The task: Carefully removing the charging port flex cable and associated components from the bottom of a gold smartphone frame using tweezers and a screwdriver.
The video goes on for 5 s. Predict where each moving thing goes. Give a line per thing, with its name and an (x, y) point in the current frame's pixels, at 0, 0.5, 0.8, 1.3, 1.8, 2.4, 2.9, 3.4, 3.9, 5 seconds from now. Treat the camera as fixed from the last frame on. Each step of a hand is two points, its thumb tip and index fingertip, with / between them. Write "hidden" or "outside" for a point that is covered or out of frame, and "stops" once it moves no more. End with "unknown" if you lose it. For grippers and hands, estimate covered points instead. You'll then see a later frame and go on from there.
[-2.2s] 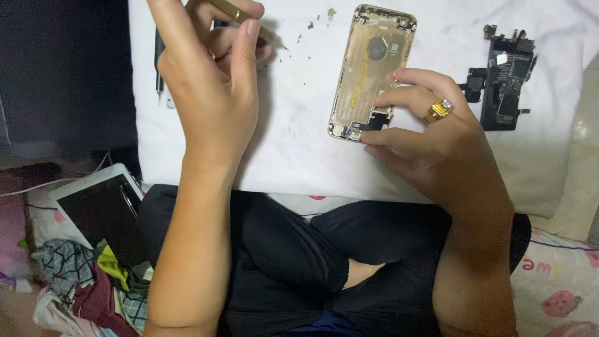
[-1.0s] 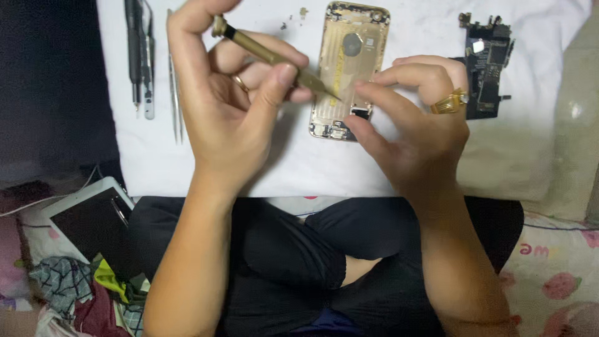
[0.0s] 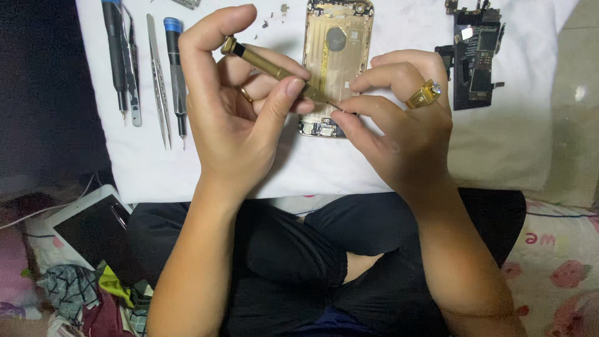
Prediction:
gold precision screwdriver: (283, 76) (285, 78) (300, 90) (311, 93) (321, 103) hidden hidden hidden hidden (301, 90)
left hand: (298, 77)/(246, 22) (302, 84)/(258, 26) (320, 111)/(280, 52) (328, 111)/(299, 58) (334, 119)/(317, 70) (341, 125)/(355, 108) (353, 125)/(361, 94) (349, 131)/(356, 102) (342, 126)/(368, 108) (316, 102)/(290, 58)
right hand: (329, 101)/(347, 106) (325, 106)/(345, 103) (351, 100)/(347, 94) (348, 99)/(347, 99) (349, 98)/(349, 97) (350, 94)/(347, 91) (356, 90)/(357, 98) (363, 92)/(356, 95) (360, 92)/(352, 97) (458, 82)/(449, 40)

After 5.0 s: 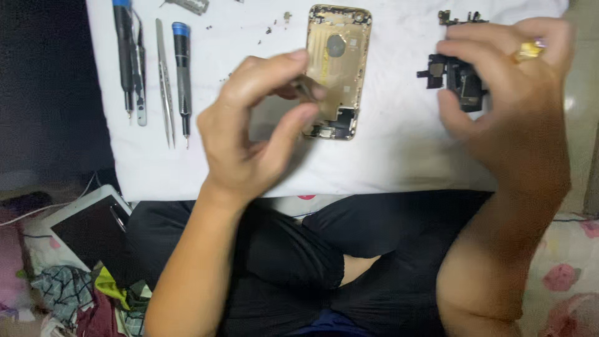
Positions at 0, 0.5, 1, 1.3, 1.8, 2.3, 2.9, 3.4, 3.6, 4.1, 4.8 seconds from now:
gold precision screwdriver: (303, 91) (269, 75) (263, 43) (290, 60) (295, 94) (297, 97) (298, 97) (307, 96) stops
small black loudspeaker module: (434, 71) (439, 72) (340, 129) (338, 125) (337, 125) (338, 124) (341, 122) stops
left hand: (317, 103)/(294, 61) (271, 79)/(242, 29) (257, 77)/(298, 67) (291, 87)/(315, 81) (328, 132)/(323, 113) (326, 124)/(320, 115) (325, 123)/(317, 116) (328, 123)/(323, 115) (327, 124)/(323, 116) (327, 125)/(320, 120) (325, 124)/(317, 124)
right hand: (449, 88)/(441, 48) (435, 82)/(433, 56) (334, 142)/(348, 115) (336, 137)/(346, 109) (333, 141)/(343, 112) (344, 136)/(347, 108) (351, 129)/(349, 111) (345, 126)/(353, 119) (342, 125)/(353, 118) (342, 129)/(359, 125) (338, 139)/(348, 128)

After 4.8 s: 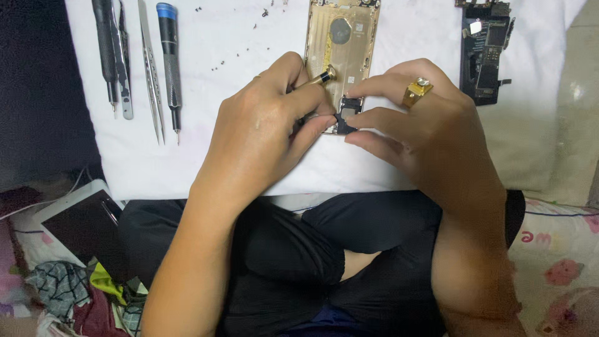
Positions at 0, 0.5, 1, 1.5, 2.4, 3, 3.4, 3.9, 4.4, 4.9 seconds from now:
gold precision screwdriver: (314, 82) (320, 82) (322, 82) (322, 82) (327, 84) (319, 88) (324, 88) (315, 82) (311, 83) (306, 93)
left hand: (329, 116)/(319, 117) (329, 114)/(319, 115) (329, 115)/(322, 114) (329, 116)/(324, 113) (328, 114)/(320, 117) (327, 116)/(329, 116) (325, 112)/(329, 113) (340, 103)/(347, 90) (339, 107)/(335, 100) (342, 116)/(333, 106)
right hand: (342, 133)/(353, 120) (343, 133)/(354, 127) (342, 133)/(359, 127) (343, 132)/(357, 128) (348, 131)/(360, 134) (348, 138)/(358, 127) (347, 137)/(358, 128) (346, 138)/(357, 127) (347, 134)/(358, 126) (345, 120)/(356, 113)

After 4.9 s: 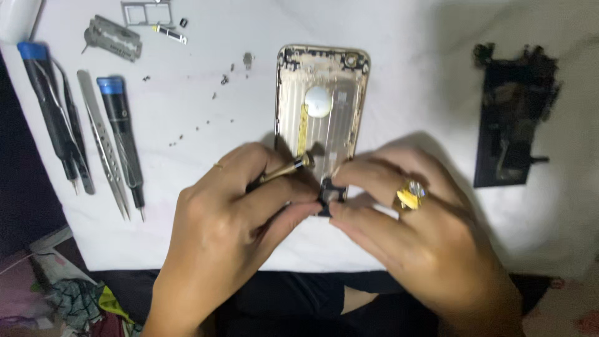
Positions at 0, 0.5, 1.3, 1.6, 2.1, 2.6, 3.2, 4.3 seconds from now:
gold precision screwdriver: (274, 174) (273, 191) (277, 198) (274, 193) (253, 167) (240, 134) (229, 157) (255, 165)
small black loudspeaker module: (330, 197) (328, 206) (322, 209) (319, 210) hidden hidden (349, 195) (343, 199)
left hand: (318, 203)/(307, 189) (315, 230)/(307, 200) (300, 207)/(295, 203) (301, 216)/(292, 170) (253, 174)/(251, 209) (238, 170)/(249, 222) (248, 183)/(251, 136) (336, 222)/(316, 196)
right hand: (325, 202)/(336, 198) (325, 216)/(344, 213) (321, 222)/(330, 196) (323, 222)/(334, 199) (333, 201)/(348, 206) (373, 174)/(379, 206) (342, 203)/(357, 208) (345, 212)/(377, 219)

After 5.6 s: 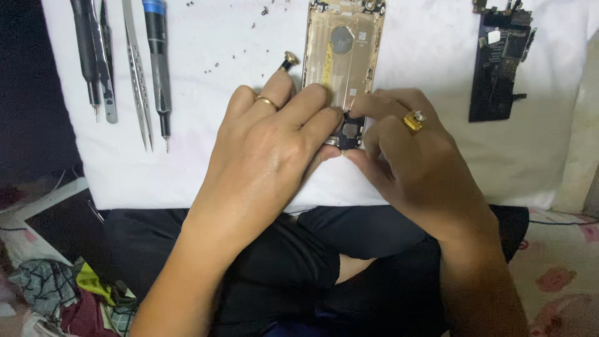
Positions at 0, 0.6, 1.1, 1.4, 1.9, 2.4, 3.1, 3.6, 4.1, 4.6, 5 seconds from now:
small black loudspeaker module: (351, 130) (349, 133) (353, 130) (355, 127) (341, 121) (310, 122) (301, 124) (299, 123) (305, 121) (304, 144) (299, 146)
left hand: (353, 153)/(327, 124) (346, 151)/(318, 126) (356, 134)/(352, 105) (354, 125)/(356, 105) (346, 132)/(358, 105) (323, 119)/(341, 130) (318, 123)/(331, 116) (315, 116)/(336, 110) (316, 115)/(339, 112) (319, 131)/(350, 120) (310, 135)/(342, 126)
right hand: (349, 147)/(378, 153) (338, 149)/(355, 102) (345, 137)/(359, 110) (371, 118)/(359, 121) (366, 128)/(366, 114) (372, 112)/(375, 123) (385, 118)/(368, 122) (364, 125)/(360, 115) (360, 127)/(367, 121) (348, 138)/(364, 124) (348, 145)/(356, 130)

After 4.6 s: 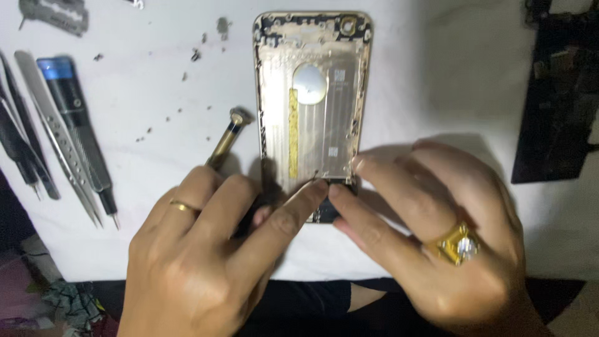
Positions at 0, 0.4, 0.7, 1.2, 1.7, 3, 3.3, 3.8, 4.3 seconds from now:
small black loudspeaker module: (253, 218) (249, 219) (274, 214) (326, 204) (328, 201) (334, 199) stops
left hand: (273, 198)/(320, 173) (264, 200)/(312, 180) (296, 217)/(291, 198) (316, 205)/(325, 187) (330, 202)/(324, 189) (312, 196)/(320, 175) (319, 208)/(319, 199) (311, 205)/(321, 192) (311, 219)/(318, 204)
right hand: (320, 197)/(340, 181) (322, 204)/(330, 187) (323, 219)/(341, 176) (319, 205)/(353, 192) (313, 207)/(342, 178) (321, 206)/(344, 165) (325, 208)/(342, 174) (326, 221)/(344, 175) (330, 209)/(342, 186)

